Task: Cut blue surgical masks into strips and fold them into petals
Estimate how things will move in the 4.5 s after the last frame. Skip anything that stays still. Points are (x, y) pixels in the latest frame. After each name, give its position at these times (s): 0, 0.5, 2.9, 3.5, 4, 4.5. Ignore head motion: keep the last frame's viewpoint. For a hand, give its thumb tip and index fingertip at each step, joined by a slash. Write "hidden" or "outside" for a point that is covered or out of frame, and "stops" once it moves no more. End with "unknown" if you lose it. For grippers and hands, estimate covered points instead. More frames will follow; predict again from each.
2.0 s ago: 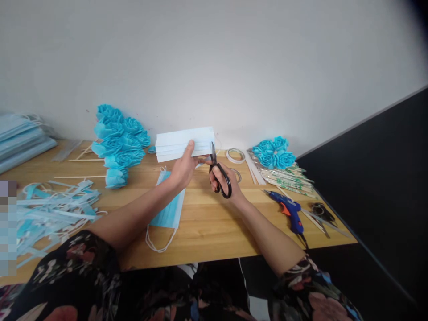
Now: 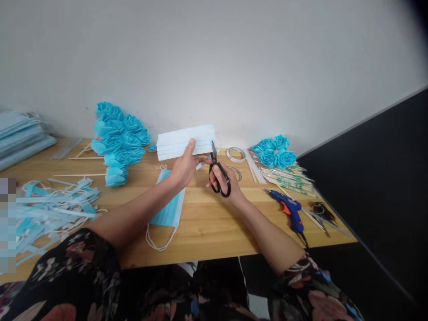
left hand: (193, 137)/(206, 145) (201, 142)/(204, 148) (204, 145)/(203, 155) (205, 147)/(201, 153) (205, 148)/(199, 158) (205, 147)/(200, 158)

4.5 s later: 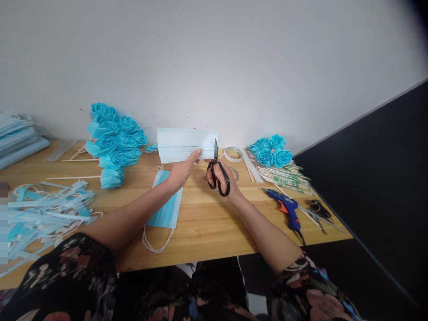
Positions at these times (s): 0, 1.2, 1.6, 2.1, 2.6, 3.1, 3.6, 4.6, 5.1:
light blue surgical mask: (188, 144) (192, 148) (192, 148) (192, 149) (190, 149) (189, 148) (189, 148) (193, 151) (193, 151)
left hand: (201, 147)/(196, 158) (206, 154)/(201, 160) (206, 153)/(200, 162) (204, 154)/(199, 164) (207, 156)/(201, 165) (201, 148)/(200, 162) (201, 149)/(199, 162) (204, 154)/(203, 165) (205, 153)/(203, 164)
right hand: (214, 163)/(204, 163) (218, 159)/(214, 173) stops

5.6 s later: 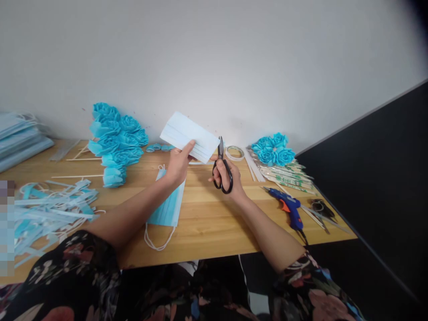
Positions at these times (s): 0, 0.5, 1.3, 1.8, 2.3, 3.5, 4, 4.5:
light blue surgical mask: (190, 138) (187, 139) (182, 134) (208, 155) (207, 149) (199, 162) (195, 157) (206, 156)
black scissors: (222, 164) (219, 166) (232, 161) (232, 160) (234, 159) (233, 159) (220, 162) (226, 161)
left hand: (196, 140)/(196, 143) (199, 142)/(197, 139) (194, 136)/(189, 135) (212, 153)/(206, 157) (197, 136)/(194, 145) (197, 137)/(193, 147) (190, 132)/(188, 143) unknown
right hand: (217, 158)/(210, 159) (214, 160)/(207, 161) (221, 161)/(219, 155) (215, 162)/(221, 152) (220, 159)/(225, 142) (222, 157)/(223, 146) (212, 163)/(212, 153) (211, 165)/(216, 161)

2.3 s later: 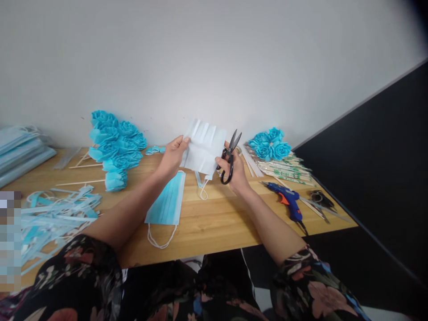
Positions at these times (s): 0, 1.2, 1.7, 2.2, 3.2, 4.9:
light blue surgical mask: (203, 148) (196, 161) (192, 157) (203, 155) (205, 144) (201, 161)
black scissors: (229, 156) (229, 156) (216, 160) (222, 159) (224, 163) (225, 154)
right hand: (216, 157)/(221, 140) (218, 155)/(219, 145) (208, 161)/(208, 152) (208, 163)/(213, 159) (210, 161)/(213, 160) (213, 156)/(214, 154)

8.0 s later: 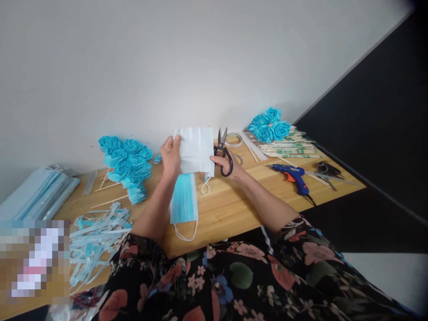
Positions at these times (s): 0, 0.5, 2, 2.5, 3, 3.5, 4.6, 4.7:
light blue surgical mask: (196, 151) (192, 149) (194, 146) (200, 158) (204, 161) (200, 159) (200, 149) (198, 146)
left hand: (179, 134)/(177, 148) (175, 132)/(175, 145) (185, 137)/(184, 141) (198, 146)/(196, 151) (196, 144)/(194, 151) (188, 139)/(182, 151) (197, 145)/(194, 145) (196, 143)/(192, 144)
right hand: (210, 158)/(207, 146) (209, 156)/(205, 145) (210, 158)/(206, 146) (217, 147)/(216, 135) (217, 150)/(215, 139) (217, 149)/(217, 138) (215, 151)/(214, 138) (215, 151)/(213, 138)

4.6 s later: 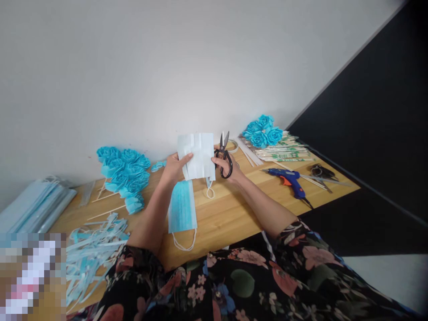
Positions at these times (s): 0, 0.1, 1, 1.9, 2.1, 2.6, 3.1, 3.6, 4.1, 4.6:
light blue surgical mask: (197, 156) (194, 154) (191, 151) (189, 150) (191, 152) (198, 158) (198, 158) (196, 164) stops
left hand: (194, 153)/(191, 153) (192, 151)/(189, 152) (180, 146)/(183, 151) (178, 146)/(180, 150) (179, 146)/(181, 150) (190, 149)/(189, 156) (188, 154)/(188, 154) (184, 157)/(186, 154) (199, 158)/(197, 161) (193, 152)/(192, 154)

